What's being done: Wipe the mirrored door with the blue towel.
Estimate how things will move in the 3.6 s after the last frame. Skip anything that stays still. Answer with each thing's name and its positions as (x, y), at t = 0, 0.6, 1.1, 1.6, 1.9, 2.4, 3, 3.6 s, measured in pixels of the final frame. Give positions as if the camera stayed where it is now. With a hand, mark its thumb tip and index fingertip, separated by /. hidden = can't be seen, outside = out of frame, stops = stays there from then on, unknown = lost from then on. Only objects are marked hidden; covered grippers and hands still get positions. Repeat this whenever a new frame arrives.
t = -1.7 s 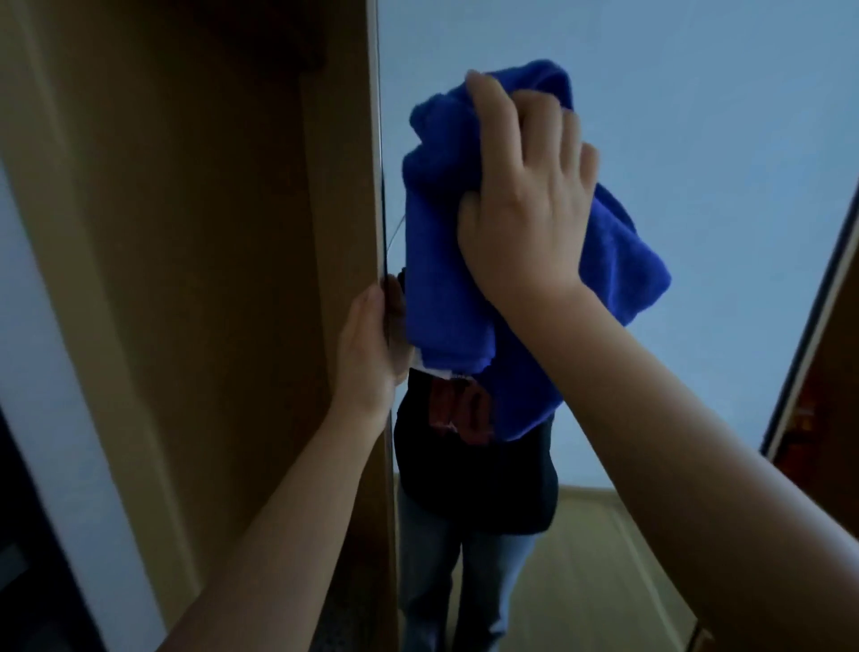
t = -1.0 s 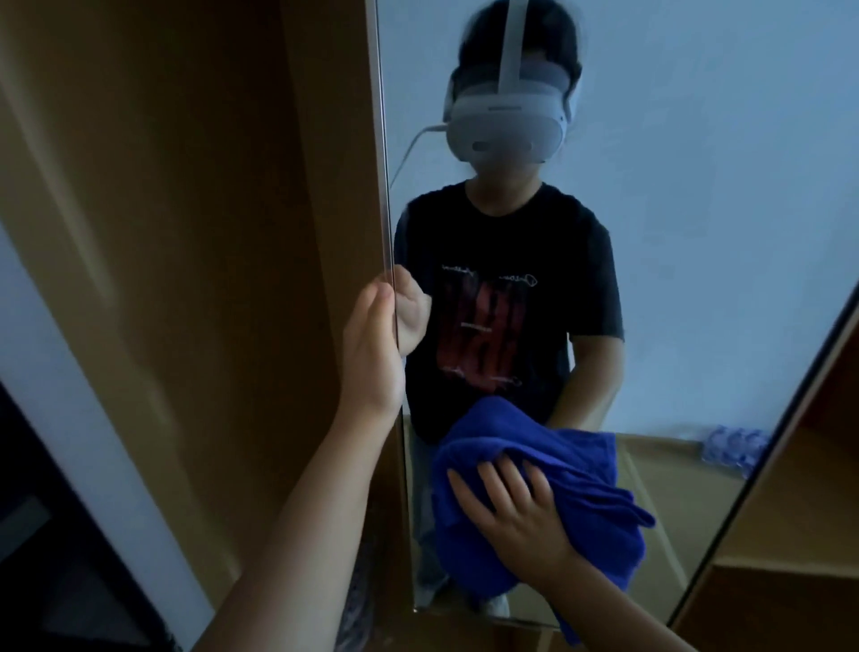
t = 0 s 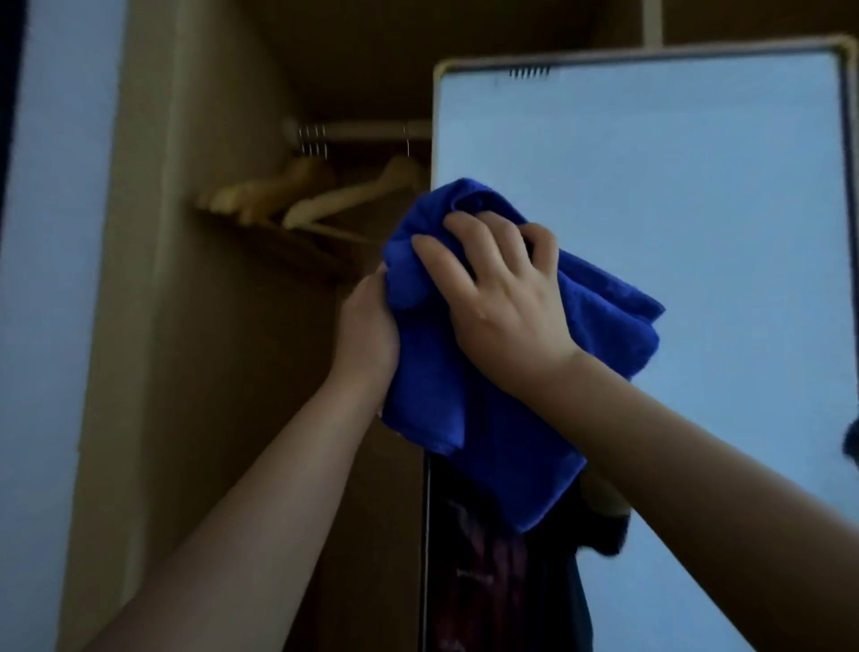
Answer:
blue towel: (510, 350) (523, 171) (595, 176) (652, 172) (733, 172) (756, 160) (778, 301) (835, 456)
mirrored wardrobe door: (644, 538) (620, 394) (600, 407) (566, 386) (557, 382) (541, 382) (501, 426) (501, 426)
left hand: (394, 262)/(426, 271) (419, 122)/(445, 135) (492, 81)/(467, 47) (637, 28)/(576, 45) (682, 47)/(623, 47) (706, 80)/(620, 53) outside/(816, 90) outside/(804, 434)
right hand: (452, 264)/(432, 235) (441, 68)/(453, 28) (529, 62)/(555, 18) (602, 54)/(625, 3) (684, 47)/outside (741, 27)/outside (838, 161)/outside (846, 398)/outside

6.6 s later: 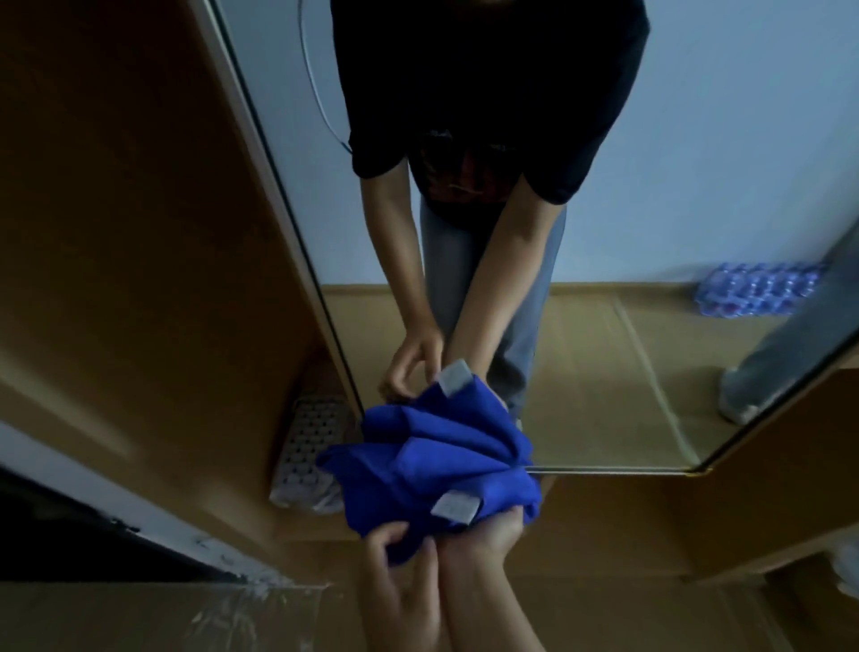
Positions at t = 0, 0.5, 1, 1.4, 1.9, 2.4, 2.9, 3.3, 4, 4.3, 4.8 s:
blue towel: hidden hidden (377, 432) (357, 436) (302, 337) outside hidden hidden hidden hidden hidden

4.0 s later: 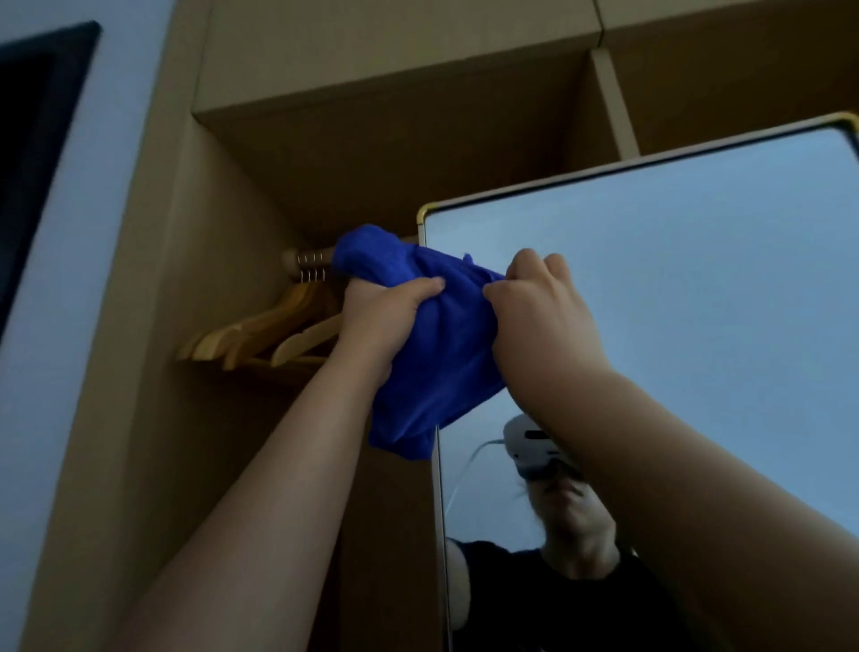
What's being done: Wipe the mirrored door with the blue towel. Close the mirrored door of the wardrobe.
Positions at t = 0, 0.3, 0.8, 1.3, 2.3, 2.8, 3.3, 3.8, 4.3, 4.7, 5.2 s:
blue towel: (429, 339) (436, 299) (553, 404) (718, 650) outside outside outside outside outside hidden hidden
mirrored wardrobe door: (671, 538) (671, 538) (671, 538) (671, 538) (671, 538) (671, 538) (671, 538) (671, 538) outside outside outside
left hand: (442, 271)/(408, 266) (446, 236)/(397, 212) (569, 373)/(512, 327) (779, 632)/(697, 560) outside outside outside outside outside outside unknown
right hand: (501, 300)/(486, 296) (510, 268)/(500, 269) (686, 468)/(673, 470) outside outside outside outside outside outside outside unknown

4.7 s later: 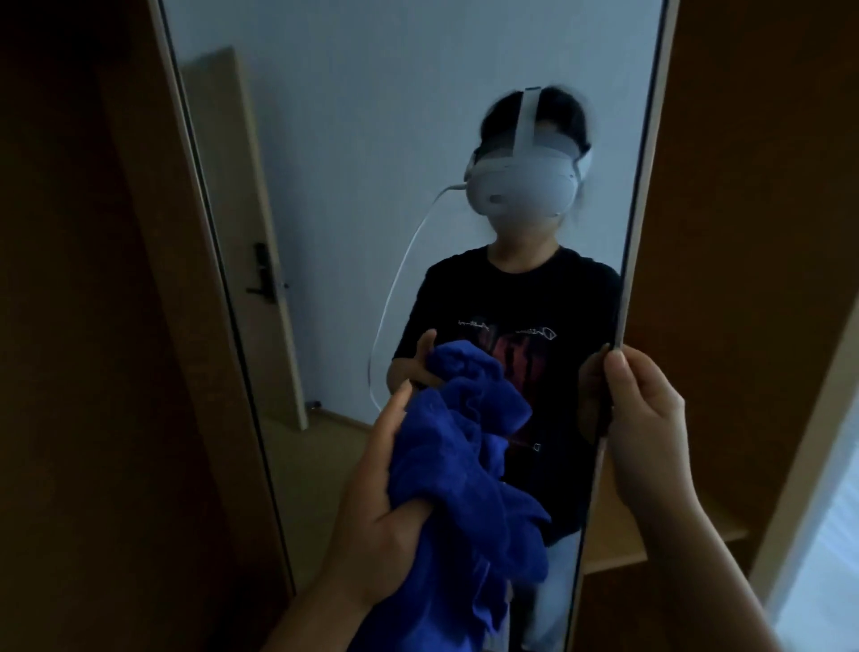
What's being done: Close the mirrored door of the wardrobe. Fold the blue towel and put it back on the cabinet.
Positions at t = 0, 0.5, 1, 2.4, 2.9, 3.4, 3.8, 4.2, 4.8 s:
blue towel: (456, 518) (536, 641) outside (388, 495) (405, 575) outside outside outside outside
mirrored wardrobe door: (429, 296) (538, 343) hidden (378, 237) hidden hidden hidden hidden hidden
left hand: (456, 464)/(427, 383) outside/(534, 537) outside/(451, 596) (424, 438)/(392, 392) (385, 455)/(378, 448) outside outside outside outside
right hand: (613, 352)/(581, 358) (559, 477)/(547, 456) (410, 530)/(409, 529) (392, 358)/(399, 376) (402, 558)/(402, 496) (509, 635)/outside outside outside outside

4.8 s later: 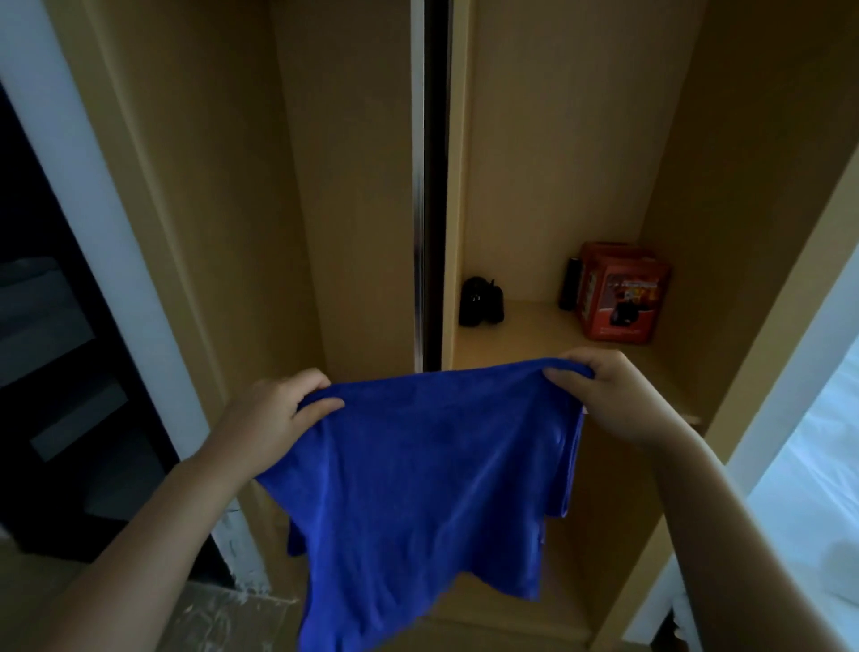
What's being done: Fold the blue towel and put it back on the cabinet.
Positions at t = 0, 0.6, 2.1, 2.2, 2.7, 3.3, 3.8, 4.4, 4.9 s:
blue towel: (423, 477) (428, 449) (414, 468) (406, 460) (427, 436) (440, 385) (489, 392) (449, 415) (450, 417)
left hand: (342, 395)/(331, 404) (340, 420)/(290, 417) (436, 330)/(435, 346) (419, 336)/(423, 349) (412, 311)/(439, 286) (358, 279)/(361, 240) (449, 338)/(464, 351) (361, 257)/(396, 293) (406, 360)/(413, 362)
right hand: (543, 365)/(538, 381) (550, 326)/(545, 335) (451, 344)/(438, 297) (458, 337)/(440, 304) (463, 379)/(477, 362) (518, 282)/(523, 244) (537, 240)/(523, 252) (486, 326)/(469, 335) (464, 308)/(459, 314)

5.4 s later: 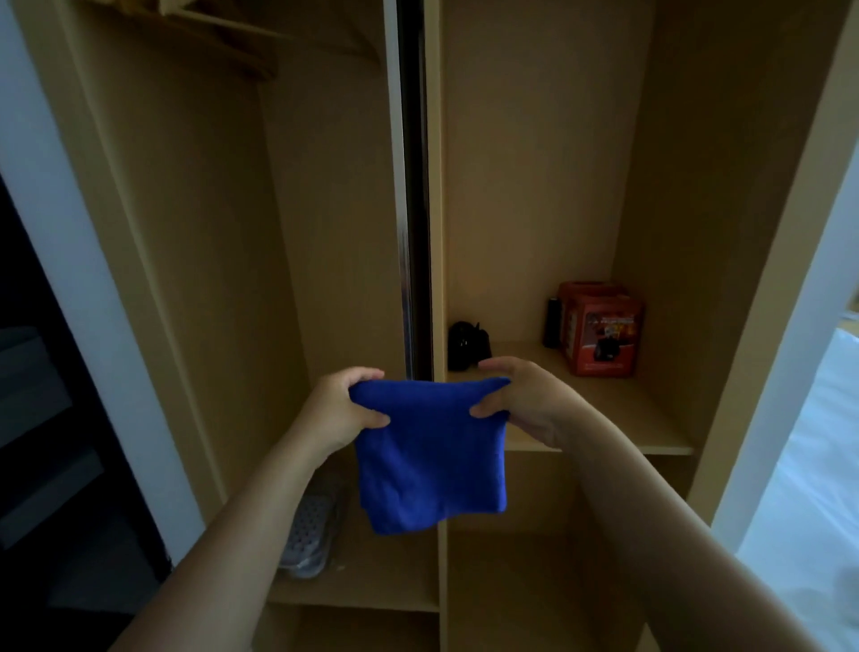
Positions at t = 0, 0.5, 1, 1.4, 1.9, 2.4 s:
blue towel: (431, 450) (477, 453) (604, 424) (634, 416) (607, 416) (606, 417)
left hand: (387, 419)/(388, 372) (442, 406)/(438, 394) (567, 371)/(548, 355) (599, 369)/(581, 367) (588, 383)/(581, 380) (576, 370)/(561, 375)
right hand: (471, 416)/(474, 365) (523, 380)/(522, 372) (639, 362)/(643, 354) (660, 359)/(661, 351) (632, 371)/(627, 377) (622, 393)/(626, 375)

